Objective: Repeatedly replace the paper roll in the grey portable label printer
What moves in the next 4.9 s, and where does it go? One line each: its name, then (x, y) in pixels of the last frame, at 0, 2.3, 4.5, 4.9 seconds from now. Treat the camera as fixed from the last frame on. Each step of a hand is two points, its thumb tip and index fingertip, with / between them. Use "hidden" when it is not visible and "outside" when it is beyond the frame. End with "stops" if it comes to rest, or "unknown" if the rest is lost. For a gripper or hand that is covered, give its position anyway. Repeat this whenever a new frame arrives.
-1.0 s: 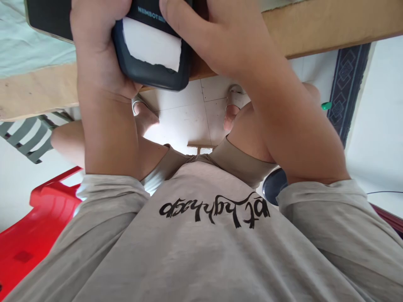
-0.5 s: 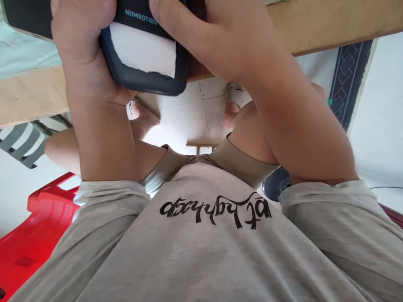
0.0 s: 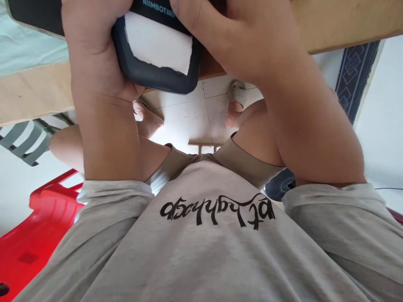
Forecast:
grey portable label printer: (159, 40) (162, 4) hidden outside
white paper roll with narrow core: (159, 44) (173, 59) (165, 8) outside

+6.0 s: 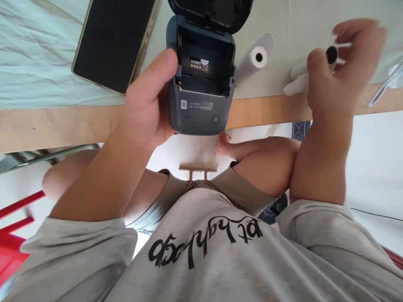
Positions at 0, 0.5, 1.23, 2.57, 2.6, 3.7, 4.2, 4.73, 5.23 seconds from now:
white paper roll with wide black core: (312, 69) (325, 54) (238, 34) (206, 94) (206, 94) (200, 117) (198, 111) (208, 84) (209, 91)
left hand: (164, 24)/(204, 56) (178, 45)/(205, 60) (172, 46)/(193, 57) (195, 105)/(180, 30) (195, 107)/(182, 31) (187, 79)/(184, 46) (167, 69)/(179, 62) (184, 67)/(194, 47) (190, 78)/(197, 48)
right hand: (313, 64)/(327, 38) (309, 76)/(344, 24) (247, 63)/outside unknown

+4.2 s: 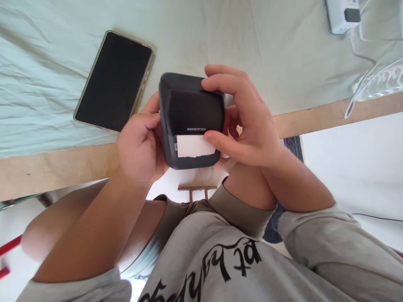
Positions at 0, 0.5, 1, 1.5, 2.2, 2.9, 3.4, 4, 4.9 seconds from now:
grey portable label printer: (191, 117) (200, 113) (199, 114) (195, 115) (195, 115) (197, 115) (198, 116) (198, 117) (197, 122)
white paper roll with narrow core: (237, 93) (237, 93) (237, 93) (237, 93) (237, 93) (245, 90) (254, 103) (254, 103) (210, 104)
white paper roll with wide black core: (195, 146) (202, 124) (203, 127) (245, 102) (283, 81) (293, 78) stops
left hand: (164, 112)/(175, 107) (179, 112)/(187, 92) (185, 118)/(189, 92) (177, 114)/(186, 96) (179, 112)/(186, 101) (179, 113)/(188, 100) (179, 112)/(191, 96) (180, 115)/(191, 97) (181, 115)/(188, 95)
right hand: (202, 135)/(196, 87) (240, 86)/(247, 85) (210, 120)/(199, 111) unknown

